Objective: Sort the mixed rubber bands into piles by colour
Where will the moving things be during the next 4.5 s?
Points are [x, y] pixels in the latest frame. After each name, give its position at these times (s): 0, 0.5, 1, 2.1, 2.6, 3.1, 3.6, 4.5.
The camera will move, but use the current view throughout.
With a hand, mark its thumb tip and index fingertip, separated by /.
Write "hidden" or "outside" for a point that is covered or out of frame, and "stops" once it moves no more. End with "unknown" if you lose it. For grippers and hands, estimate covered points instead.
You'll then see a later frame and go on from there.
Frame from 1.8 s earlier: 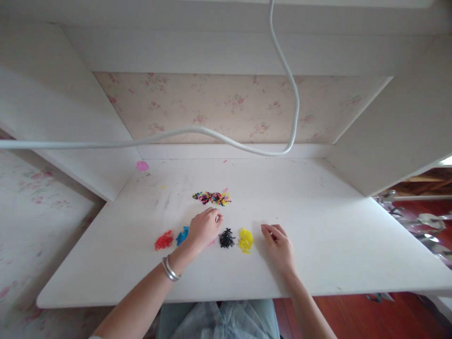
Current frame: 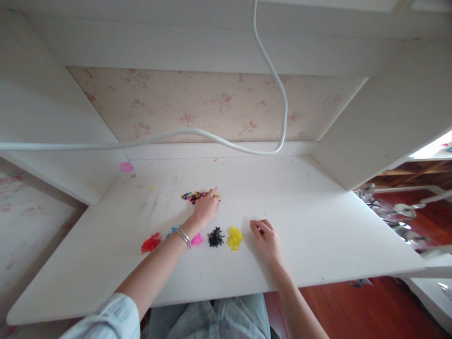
black rubber band: [220, 201] [218, 205] [215, 229] hidden hidden hidden hidden hidden
yellow rubber band: hidden hidden hidden [216, 202] [218, 201] [218, 200] [231, 221] hidden
left hand: [220, 202]/[219, 202] [218, 207]/[219, 206] [212, 228]/[212, 233] [155, 269]/[157, 262] [156, 268]/[158, 262] [157, 268]/[158, 262] [158, 268]/[159, 263] [219, 208]/[218, 208]
right hand: [253, 223]/[249, 225] [254, 224]/[249, 225] [252, 225]/[249, 226] [216, 202]/[215, 203] [220, 203]/[218, 203] [220, 201]/[218, 203] [233, 220]/[230, 221] [250, 226]/[244, 228]

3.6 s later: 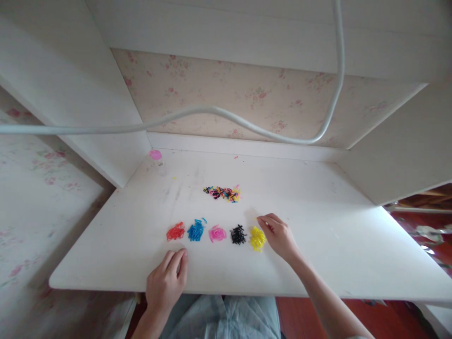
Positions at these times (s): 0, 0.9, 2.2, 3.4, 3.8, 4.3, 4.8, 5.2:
blue rubber band: hidden hidden hidden [239, 201] [239, 201] [240, 202] [235, 219] [204, 222]
left hand: [184, 256]/[185, 252] [246, 206]/[243, 206] [233, 211]/[231, 211] [178, 251]/[179, 247] [180, 251]/[182, 245] stops
right hand: [261, 221]/[256, 221] [278, 229]/[269, 229] [277, 230]/[269, 230] [244, 210]/[240, 210] [239, 203]/[235, 203] [243, 204]/[240, 208] [241, 220]/[236, 224] [208, 222]/[207, 227]

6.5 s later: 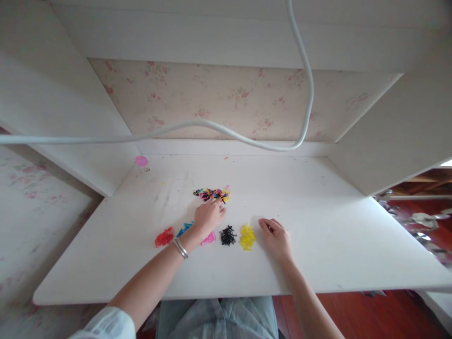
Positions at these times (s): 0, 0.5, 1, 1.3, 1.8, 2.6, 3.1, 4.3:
black rubber band: hidden [224, 198] [223, 210] [228, 228] hidden hidden hidden hidden
red rubber band: hidden hidden [221, 203] [221, 203] [221, 203] [218, 204] [184, 229] hidden
left hand: [224, 209]/[220, 208] [223, 202]/[221, 201] [220, 213]/[218, 214] [226, 231]/[225, 234] [193, 237]/[195, 233] [166, 255]/[168, 250] [166, 259]/[169, 254] [169, 261]/[171, 254]
right hand: [262, 221]/[258, 224] [262, 221]/[257, 224] [262, 222]/[257, 224] [262, 223]/[257, 226] [256, 220]/[252, 223] [220, 204]/[220, 206] [188, 229]/[187, 234] [232, 206]/[230, 204]

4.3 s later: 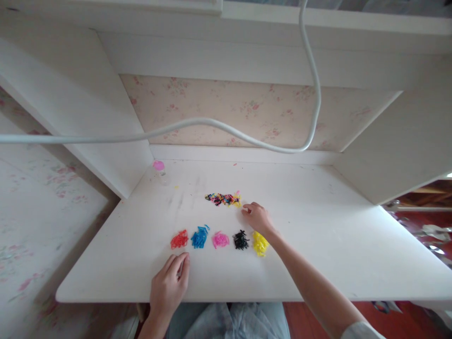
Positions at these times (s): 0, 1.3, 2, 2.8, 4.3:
yellow rubber band: [240, 206] [252, 214] hidden hidden hidden
left hand: [187, 262]/[188, 256] [188, 262]/[188, 257] [236, 221]/[237, 223] [245, 208]/[245, 210] [180, 251]/[180, 249]
right hand: [244, 211]/[242, 209] [254, 213]/[250, 215] [271, 232]/[264, 235] [277, 228]/[270, 231] [247, 220]/[243, 224]

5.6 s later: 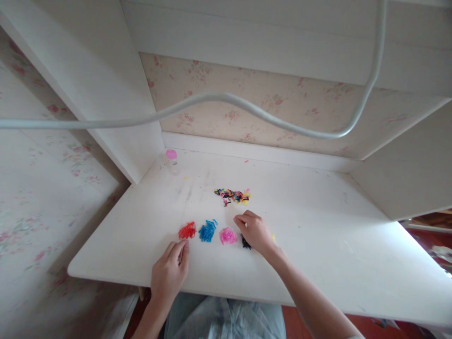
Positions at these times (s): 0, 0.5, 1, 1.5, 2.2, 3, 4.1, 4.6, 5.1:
red rubber band: hidden hidden hidden hidden [229, 198] [218, 198] hidden hidden hidden
black rubber band: hidden hidden hidden hidden hidden [230, 201] [230, 201] [231, 200] [249, 225]
left hand: [187, 248]/[187, 243] [189, 249]/[189, 244] [223, 218]/[221, 220] [232, 205]/[226, 205] [231, 201]/[227, 200] [215, 198]/[212, 199] [176, 246]/[175, 245] [178, 248]/[177, 245] [180, 247]/[178, 243]
right hand: [238, 219]/[235, 223] [245, 230]/[240, 235] [286, 240]/[279, 242] [288, 240]/[278, 241] [287, 240]/[278, 241] [289, 242]/[279, 243] [251, 217]/[246, 217] [232, 201]/[231, 203] [256, 224]/[250, 228]

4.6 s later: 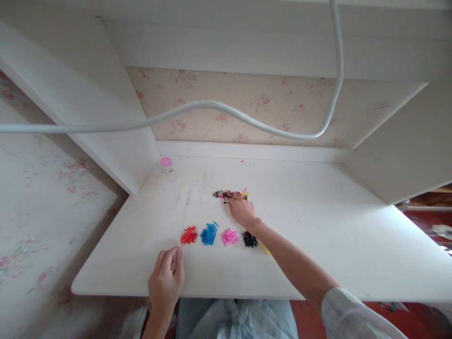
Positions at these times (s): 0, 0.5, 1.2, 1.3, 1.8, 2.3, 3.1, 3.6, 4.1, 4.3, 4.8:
black rubber band: [229, 202] [249, 224] hidden hidden hidden hidden hidden hidden hidden hidden hidden
black rubber band: [225, 202] [225, 202] [225, 202] [225, 202] [226, 201] [246, 226] hidden hidden hidden hidden hidden
yellow rubber band: hidden hidden hidden hidden hidden hidden [249, 205] [255, 206] [276, 228] hidden hidden
left hand: [180, 254]/[179, 251] [182, 253]/[180, 250] [220, 220]/[219, 220] [225, 213]/[223, 213] [228, 203]/[226, 203] [249, 227]/[247, 232] [197, 255]/[197, 252] [200, 258]/[201, 253] [203, 259]/[204, 253] [213, 251]/[213, 247] [239, 212]/[237, 212]
right hand: [230, 202]/[230, 204] [254, 222]/[250, 226] [293, 229]/[287, 229] [294, 231]/[287, 231] [295, 231]/[287, 231] [294, 230]/[286, 230] [253, 208]/[250, 207] [257, 207]/[253, 209] [280, 229]/[274, 230] [285, 231]/[279, 231] [293, 231]/[286, 232]

